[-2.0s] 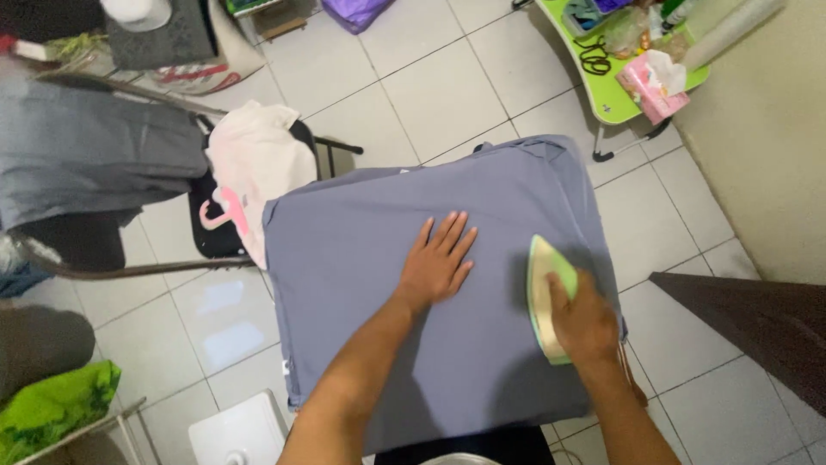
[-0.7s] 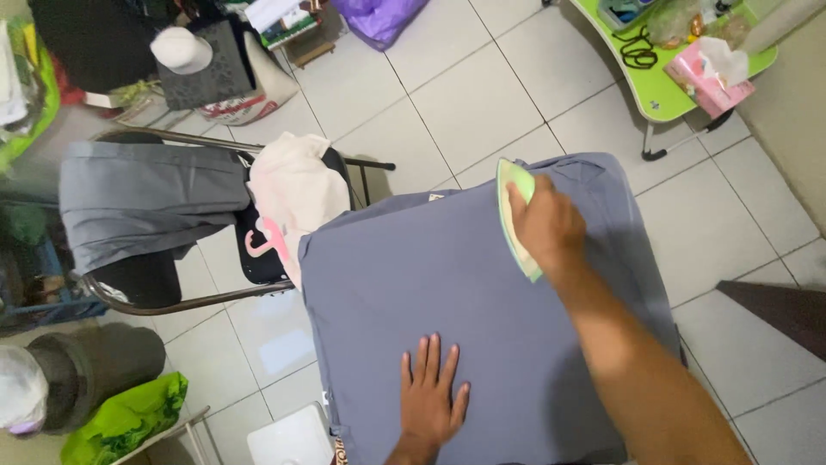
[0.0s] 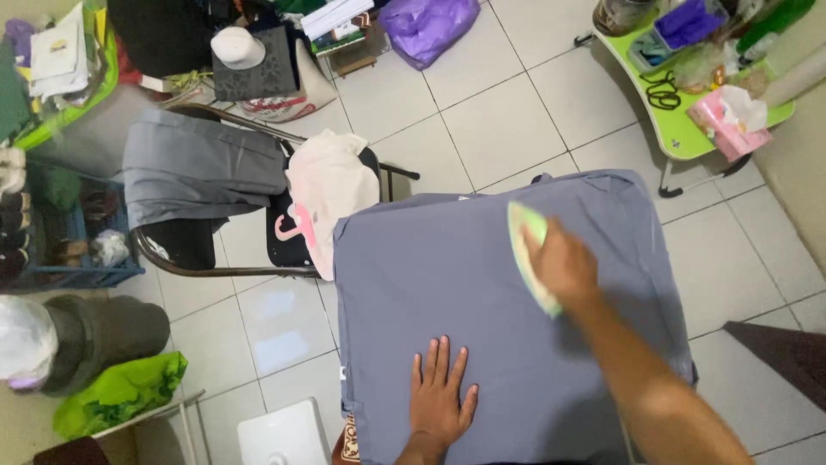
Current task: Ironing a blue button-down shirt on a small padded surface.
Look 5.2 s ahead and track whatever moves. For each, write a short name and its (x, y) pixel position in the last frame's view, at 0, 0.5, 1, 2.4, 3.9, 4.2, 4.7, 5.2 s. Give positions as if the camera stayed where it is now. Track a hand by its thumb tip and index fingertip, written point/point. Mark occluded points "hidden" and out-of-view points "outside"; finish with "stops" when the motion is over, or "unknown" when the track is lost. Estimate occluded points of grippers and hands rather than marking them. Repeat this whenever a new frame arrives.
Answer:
green and cream clothes iron: (536, 258) (531, 271) (604, 278) (623, 362) (550, 396) (624, 351) (499, 285) (458, 272)
left hand: (473, 385)/(462, 346) (473, 387)/(461, 348) (470, 392)/(454, 353) (438, 423)/(409, 391) (448, 414)/(424, 385) (469, 414)/(440, 371) (461, 422)/(434, 385) (453, 449)/(433, 406)
right hand: (529, 229)/(551, 230) (523, 250)/(543, 251) (599, 258)/(621, 263) (613, 352)/(636, 352) (547, 407)/(559, 381) (615, 340)/(639, 337) (488, 272)/(510, 260) (435, 256)/(457, 242)

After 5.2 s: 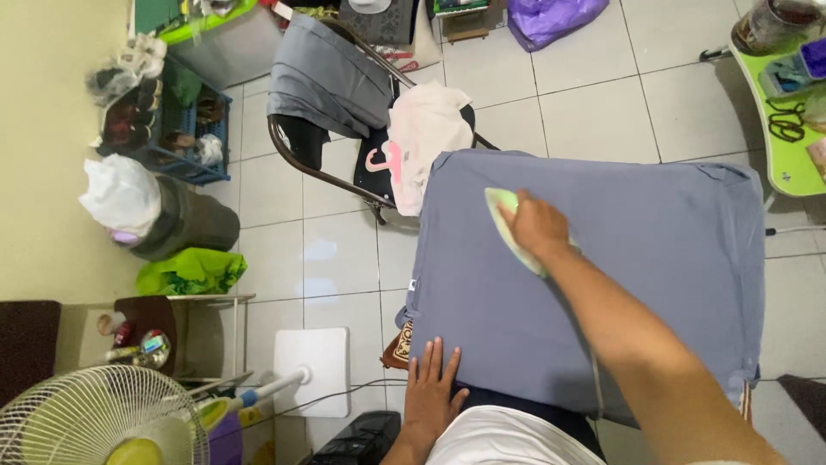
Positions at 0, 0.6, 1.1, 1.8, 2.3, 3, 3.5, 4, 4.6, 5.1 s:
green and cream clothes iron: (516, 230) (627, 269) (626, 272) (633, 284) (636, 300) (634, 293) (628, 274) (602, 327) (583, 344) (539, 346)
blue button-down shirt: (583, 282) (558, 273) (558, 278) (562, 276) (564, 277) (556, 279) (550, 280) stops
left hand: (464, 390)/(455, 348) (405, 345)/(381, 339) (400, 342)/(402, 345) (399, 334)/(401, 332) (391, 326)/(362, 323) (400, 310)/(393, 319) (402, 323)/(396, 332) (407, 328)/(402, 338) (407, 344)/(383, 333) (434, 360)/(400, 331)
right hand: (501, 208)/(522, 204) (623, 241)/(645, 248) (621, 243)/(639, 248) (632, 257)/(646, 256) (635, 280)/(651, 274) (632, 273)/(649, 268) (626, 249)/(643, 248) (602, 311)/(617, 305) (586, 346)/(593, 323) (520, 357)/(523, 331)

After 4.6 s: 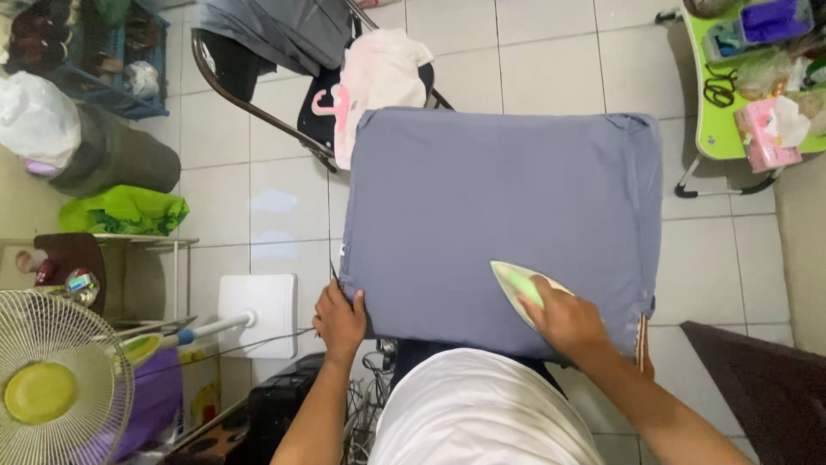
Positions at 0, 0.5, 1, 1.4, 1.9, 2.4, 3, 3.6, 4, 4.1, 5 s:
green and cream clothes iron: (532, 294) (490, 296) (506, 197) (417, 174) (598, 194) (484, 272) (456, 316) (554, 306) (479, 262) (526, 243) (423, 190)
left hand: (361, 292)/(338, 281) (388, 308)/(355, 279) (393, 324)/(368, 285) (389, 334)/(368, 291) (380, 328)/(360, 289) (356, 316)/(354, 317) (351, 317)/(352, 322) (359, 330)/(360, 332) (356, 337)/(356, 337) (357, 336)/(358, 336) (366, 334)/(367, 347)
right hand: (534, 296)/(544, 275) (471, 306)/(476, 282) (500, 177)/(521, 180) (398, 161)/(413, 154) (606, 161)/(625, 173) (476, 273)/(492, 253) (430, 321)/(446, 301) (553, 301)/(576, 285) (469, 259)/(484, 238) (528, 232)/(547, 219) (391, 178)/(408, 166)

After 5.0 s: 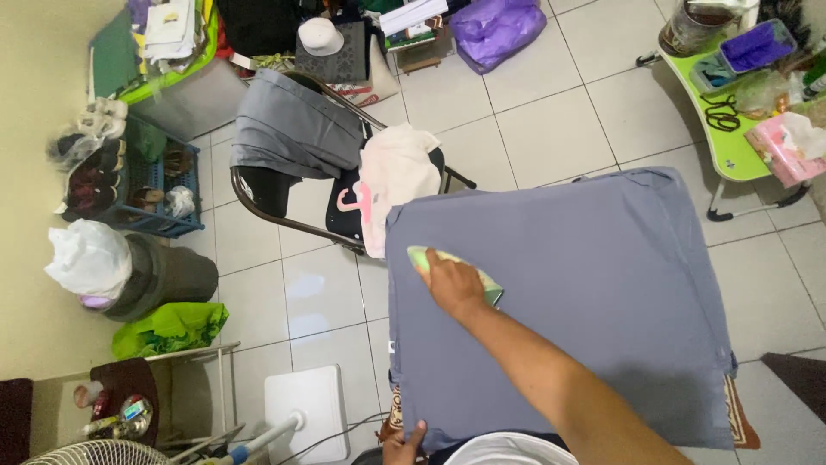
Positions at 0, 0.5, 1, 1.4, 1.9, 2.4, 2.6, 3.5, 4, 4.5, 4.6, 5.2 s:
green and cream clothes iron: (454, 275) (573, 232) (631, 325) (645, 364) (653, 382) (631, 379) (630, 344) (536, 343) (569, 387) outside outside (710, 400)
blue button-down shirt: (558, 310) (541, 312) (540, 312) (538, 302) (533, 312) (542, 310) (545, 310) (542, 304) (530, 307) (541, 305) (540, 291) (583, 295)
left hand: (421, 426)/(424, 441) (414, 426)/(418, 438) (411, 423)/(412, 428) (416, 427)/(418, 427) (427, 441)/(429, 441) (426, 445)/(429, 445) (427, 435)/(432, 439) (423, 438)/(423, 441) (473, 440)/(456, 410) (498, 406)/(502, 396) (480, 365)/(481, 368) (446, 361)/(441, 362)
right hand: (422, 270)/(435, 255) (571, 201)/(588, 205) (627, 300)/(649, 302) (646, 351)/(669, 343) (654, 363)/(679, 362) (633, 360)/(657, 360) (629, 324)/(651, 326) (536, 344)/(550, 323) (580, 410)/(586, 388) outside outside (702, 419)/(706, 412)

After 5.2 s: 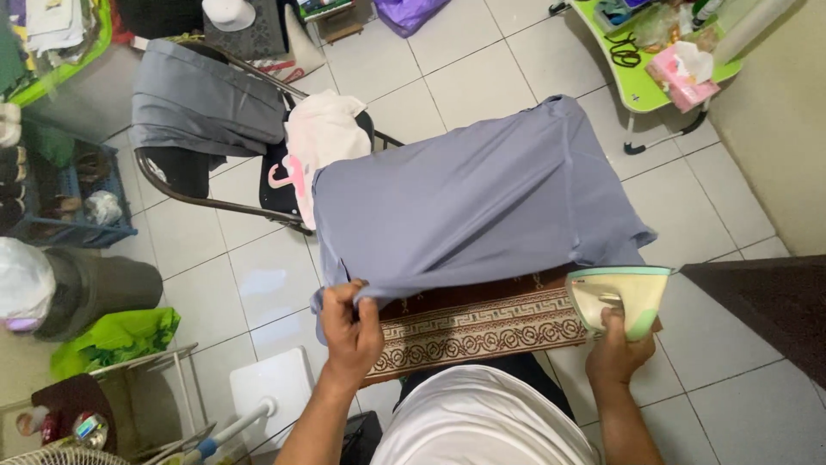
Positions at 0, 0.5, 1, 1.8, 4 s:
green and cream clothes iron: (617, 300) (607, 312) (591, 314) stops
blue button-down shirt: (475, 204) (475, 193) (469, 202) (406, 121) (261, 48)
left hand: (366, 295)/(361, 296) (345, 265)/(338, 268) (386, 280)/(379, 281) (253, 179)/(255, 155) (81, 390)/(41, 363)
right hand: (613, 319)/(616, 312) (585, 335)/(598, 328) (592, 381)/(674, 361) (570, 44)/(546, 20) outside

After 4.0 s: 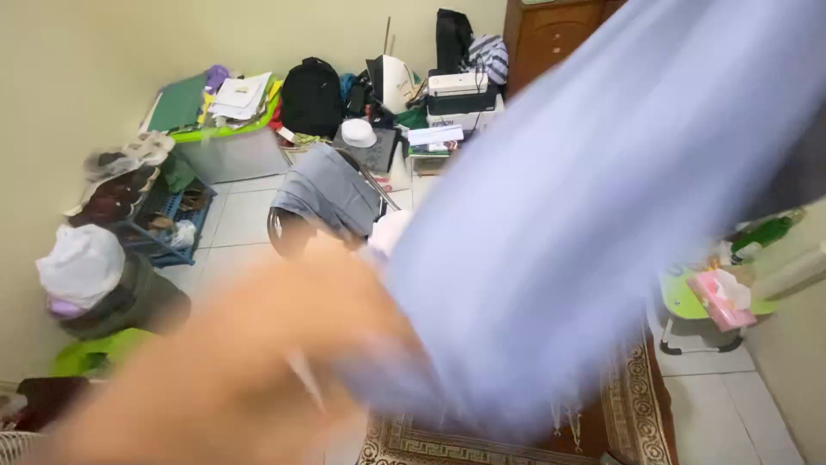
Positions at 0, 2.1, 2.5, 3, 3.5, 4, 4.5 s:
green and cream clothes iron: outside outside outside outside outside outside (575, 410)
blue button-down shirt: (581, 220) (551, 291) (519, 351) (511, 347) (511, 344) (498, 355) (506, 353)
left hand: (364, 388)/(403, 365) (287, 248)/(305, 240) (332, 421)/(348, 413) outside/(494, 410) (580, 407)/(576, 398) outside outside

